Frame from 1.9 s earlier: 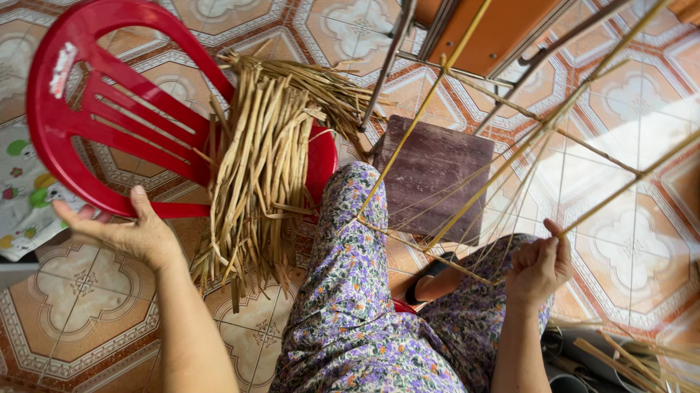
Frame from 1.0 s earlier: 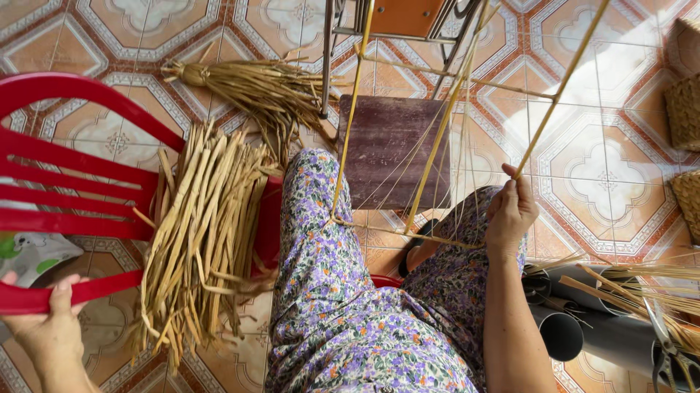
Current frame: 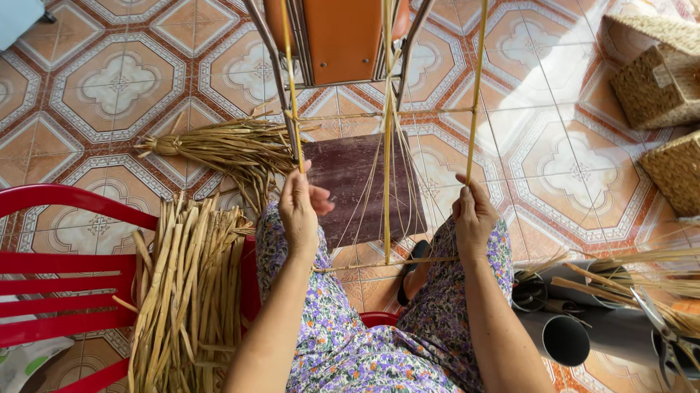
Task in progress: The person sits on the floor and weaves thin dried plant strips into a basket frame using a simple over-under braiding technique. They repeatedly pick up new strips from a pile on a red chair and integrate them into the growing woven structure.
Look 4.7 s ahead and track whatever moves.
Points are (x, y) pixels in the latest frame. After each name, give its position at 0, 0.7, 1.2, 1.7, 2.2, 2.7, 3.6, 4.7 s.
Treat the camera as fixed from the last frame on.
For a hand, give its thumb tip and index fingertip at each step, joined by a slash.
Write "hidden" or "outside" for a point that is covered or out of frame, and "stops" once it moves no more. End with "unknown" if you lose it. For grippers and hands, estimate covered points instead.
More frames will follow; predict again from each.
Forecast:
yellow basket frame with thin spokes: (388, 142) (305, 139) (371, 148) (385, 144) (385, 144) (381, 146) (379, 147) (392, 150)
large metal scissors: (667, 336) (667, 336) (664, 342) (592, 294) (457, 204) (414, 165) (403, 159) (501, 228)
short straw tie: (388, 79) (388, 79) (388, 79) (388, 79) (388, 79) (375, 76) (364, 69) (383, 82)
left hand: (300, 176)/(309, 164) (213, 192)/(219, 176) (286, 178)/(296, 167) (298, 177)/(276, 160) (400, 112)/(383, 97) (377, 100)/(370, 98) (372, 98)/(366, 98) (367, 89)/(365, 92)
right hand: (465, 189)/(458, 177) (573, 225)/(569, 219) (677, 377)/(691, 369) (630, 319)/(667, 319) (465, 226)/(432, 210) (432, 181)/(396, 181) (409, 175)/(389, 172) (509, 246)/(477, 227)

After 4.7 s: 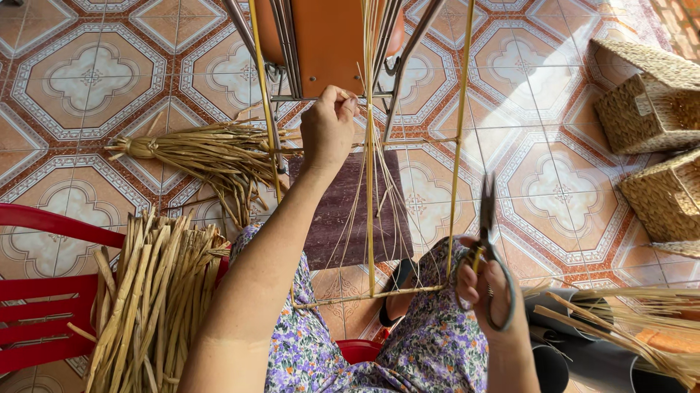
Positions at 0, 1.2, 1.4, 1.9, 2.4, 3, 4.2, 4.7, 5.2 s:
yellow basket frame with thin spokes: (370, 158) (370, 158) (370, 158) (370, 158) (370, 158) (370, 158) (370, 158) (392, 159) (390, 152)
large metal scissors: (485, 249) (620, 369) (632, 376) (656, 372) (652, 379) (652, 379) (652, 379) (652, 379) hidden
short straw tie: (361, 104) (387, 76) (391, 71) (354, 71) (210, 171) hidden hidden hidden hidden
left hand: (352, 97)/(351, 101) (361, 86)/(360, 92) (355, 88)/(357, 89) (342, 71)/(338, 71) (230, 180)/(202, 165) (149, 304)/(139, 291) (401, 204)/(371, 170) (403, 247)/(406, 213) (287, 260)/(270, 242)
right hand: (493, 264)/(462, 241) (598, 378)/(624, 375) outside/(640, 381) outside/(671, 382) (554, 285)/(556, 273) (466, 241)/(477, 220) (426, 200)/(454, 171) (411, 202)/(405, 197) (427, 187)/(445, 150)

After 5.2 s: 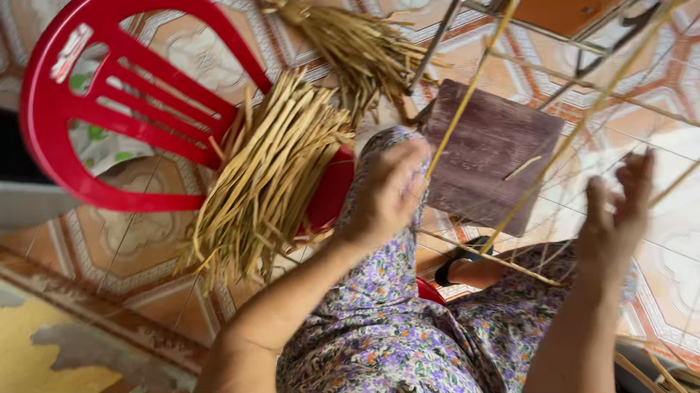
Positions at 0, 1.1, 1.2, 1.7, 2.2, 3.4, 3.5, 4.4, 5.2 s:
red plastic chair: (164, 115) (165, 128) (155, 129) (224, 132) stops
yellow basket frame with thin spokes: (574, 126) (570, 139) (572, 137) (578, 135) (575, 135) (584, 129) (581, 131) (569, 141) (563, 150)
long dried plant strip: hidden hidden hidden hidden hidden (233, 81) (325, 107) (620, 294) (605, 320)
pile of dried plant strips: (268, 175) (258, 181) (255, 186) (302, 184) stops
left hand: (419, 178)/(422, 151) (116, 209)/(96, 200) (104, 212)/(69, 211) (300, 163)/(300, 160) (291, 147)/(291, 149) (237, 57)/(247, 54) (319, 109)/(326, 100) (439, 172)/(432, 171) (439, 169)/(435, 170)
right hand: (593, 182)/(649, 153) (599, 256)/(597, 247) (596, 255)/(594, 245) (587, 260)/(584, 252) (571, 257)/(565, 250) (556, 238)/(550, 226) (531, 238)/(527, 218) (616, 262)/(598, 254) (615, 244)/(596, 235)

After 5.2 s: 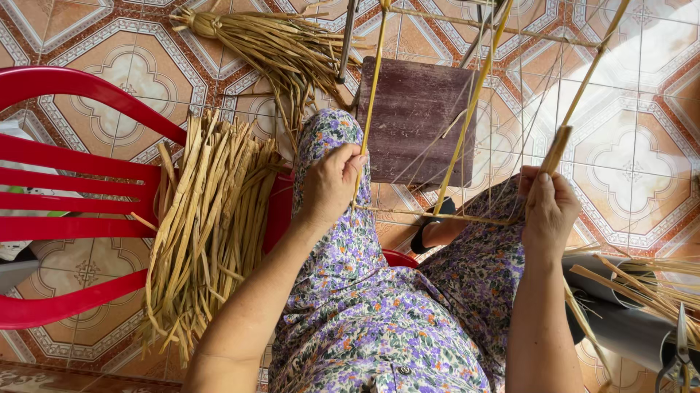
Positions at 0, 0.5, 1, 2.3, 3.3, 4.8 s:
yellow basket frame with thin spokes: (476, 98) (478, 102) (474, 104) (477, 110) (479, 114) (474, 110)
long dried plant strip: (556, 246) (560, 254) (552, 230) (459, 267) (443, 259) (424, 252)
left hand: (364, 153)/(362, 155) (370, 153)/(363, 155) (368, 153)/(363, 154) (358, 198)/(364, 186) (373, 202)/(365, 201) (340, 192)/(353, 168)
right hand: (545, 173)/(528, 170) (547, 162)/(530, 161) (545, 186)/(534, 191) (369, 218)/(374, 218) (393, 220)/(389, 216) (371, 215)/(374, 201)

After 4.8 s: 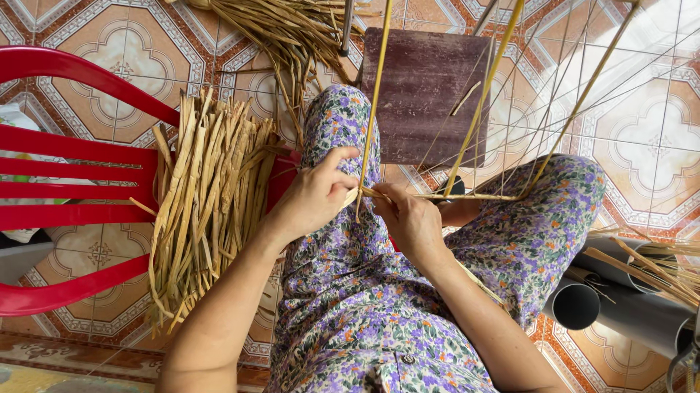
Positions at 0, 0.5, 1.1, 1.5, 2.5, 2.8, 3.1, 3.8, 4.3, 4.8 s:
yellow basket frame with thin spokes: (487, 87) (483, 88) (475, 89) (475, 87) (477, 93) (474, 95) (477, 94) (477, 96) stops
long dried plant strip: (432, 242) (399, 221) (391, 201) (395, 206) (391, 211) (390, 213) (390, 216) (392, 213) (402, 222) (404, 218)
left hand: (343, 179)/(355, 154) (354, 192)/(376, 179) (353, 182)/(350, 183) (349, 183)/(347, 171) (332, 181)/(346, 174) (324, 176)/(343, 168) (315, 173)/(335, 167) (341, 213)/(344, 188) (358, 196)/(367, 187) (366, 193)/(378, 165)
right hand: (375, 203)/(379, 189) (403, 227)/(406, 219) (401, 212)/(406, 201) (423, 209)/(416, 215) (456, 193)/(442, 195) (455, 195)/(441, 197) (457, 197)/(443, 197) (458, 192)/(444, 193) stops

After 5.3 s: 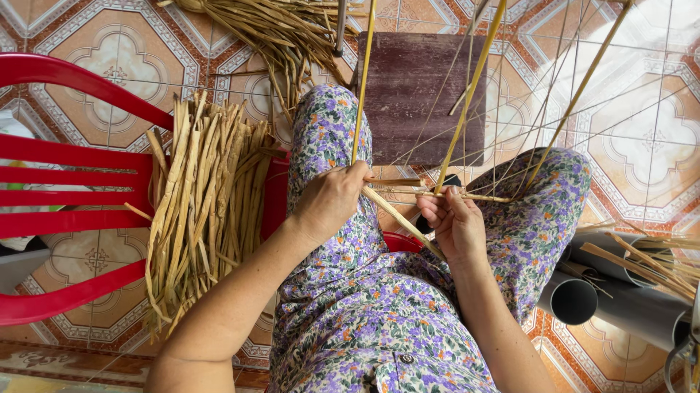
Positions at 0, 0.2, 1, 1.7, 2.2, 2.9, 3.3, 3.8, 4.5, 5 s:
long dried plant strip: (397, 216) (395, 215) (389, 212) (398, 216) (405, 229) (424, 166) (459, 219) (456, 229) (428, 218) (403, 204)
left hand: (359, 175)/(361, 177) (359, 174)/(361, 175) (360, 179)/(363, 167) (369, 181)/(379, 176) (365, 176)/(378, 171) (377, 180)/(370, 178) (375, 182)/(374, 177) (370, 176)/(373, 172) (382, 185)/(382, 186) (377, 170)/(373, 172)
right hand: (455, 188)/(440, 189) (455, 187)/(440, 189) (417, 195)/(410, 192) (391, 169)/(391, 157) (403, 200)/(413, 198) (407, 200)/(408, 193) (389, 184)/(382, 173) (380, 195)/(382, 178) (406, 154)/(404, 149) (416, 199)/(429, 202)

